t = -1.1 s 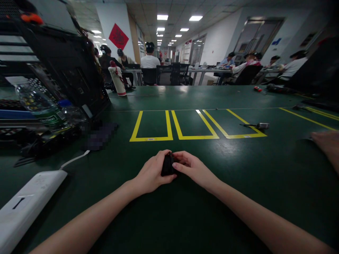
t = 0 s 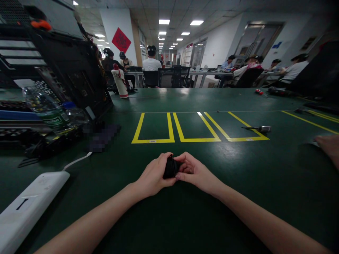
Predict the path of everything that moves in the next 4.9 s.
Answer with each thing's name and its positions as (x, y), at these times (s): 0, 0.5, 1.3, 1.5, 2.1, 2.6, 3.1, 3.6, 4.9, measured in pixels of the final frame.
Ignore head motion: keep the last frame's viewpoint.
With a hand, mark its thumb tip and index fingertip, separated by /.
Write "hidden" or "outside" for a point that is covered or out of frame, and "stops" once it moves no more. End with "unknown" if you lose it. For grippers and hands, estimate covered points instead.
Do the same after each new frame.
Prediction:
right hand: (178, 175)/(174, 163) (180, 178)/(178, 165) (179, 170)/(175, 164) (177, 166)/(174, 161) (179, 174)/(174, 163) (178, 172)/(174, 162) (179, 172)/(175, 163) (179, 173)/(175, 163) (179, 176)/(175, 165)

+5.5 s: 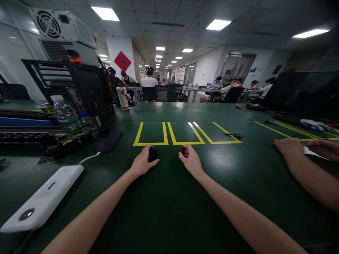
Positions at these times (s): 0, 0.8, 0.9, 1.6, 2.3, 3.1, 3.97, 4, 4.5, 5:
black computer mouse: (153, 155) outside outside (132, 178) (166, 158) (164, 154) (163, 156) (164, 155) (164, 151) (164, 153)
left hand: (158, 160)/(153, 146) outside/(45, 239) outside/(39, 240) (140, 187)/(138, 165) (170, 167)/(171, 149) (166, 163)/(169, 145) (167, 164)/(168, 148) (167, 164)/(168, 148) (162, 159)/(167, 145) (165, 162)/(168, 144)
right hand: (180, 153)/(182, 146) outside/(32, 251) outside/(26, 253) (136, 181)/(135, 170) (171, 157)/(168, 152) (170, 153)/(167, 149) (170, 154)/(167, 152) (170, 154)/(167, 151) (170, 151)/(166, 144) (170, 154)/(166, 150)

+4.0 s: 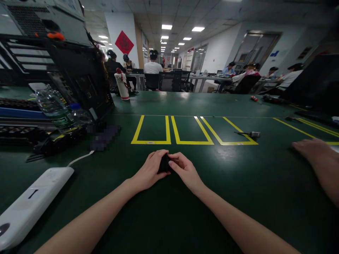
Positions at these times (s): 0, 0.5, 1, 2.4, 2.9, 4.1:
black computer mouse: (164, 163) (165, 156) (165, 159) (162, 168) (163, 173) (164, 172)
left hand: (168, 173)/(170, 153) (163, 165)/(169, 148) (166, 169)/(170, 149) (161, 179)/(166, 156) (169, 183)/(170, 161) (170, 183)/(172, 162)
right hand: (172, 163)/(168, 158) (173, 157)/(168, 149) (172, 162)/(168, 156) (168, 171)/(165, 161) (171, 178)/(168, 168) (171, 179)/(171, 167)

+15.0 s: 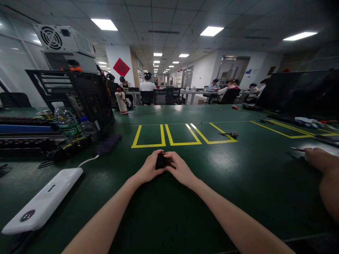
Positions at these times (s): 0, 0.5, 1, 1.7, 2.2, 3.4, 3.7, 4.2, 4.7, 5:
black computer mouse: (160, 161) (159, 160) (157, 163) (121, 196) (92, 208) (165, 150) stops
left hand: (165, 169)/(165, 151) (164, 167)/(162, 149) (163, 170)/(160, 154) (130, 203)/(129, 178) (106, 214)/(102, 188) (170, 157)/(170, 143) stops
right hand: (168, 168)/(164, 158) (174, 165)/(172, 150) (168, 169)/(166, 160) (124, 193)/(126, 186) (98, 206)/(100, 196) (169, 149)/(167, 147) (171, 151)/(169, 147) stops

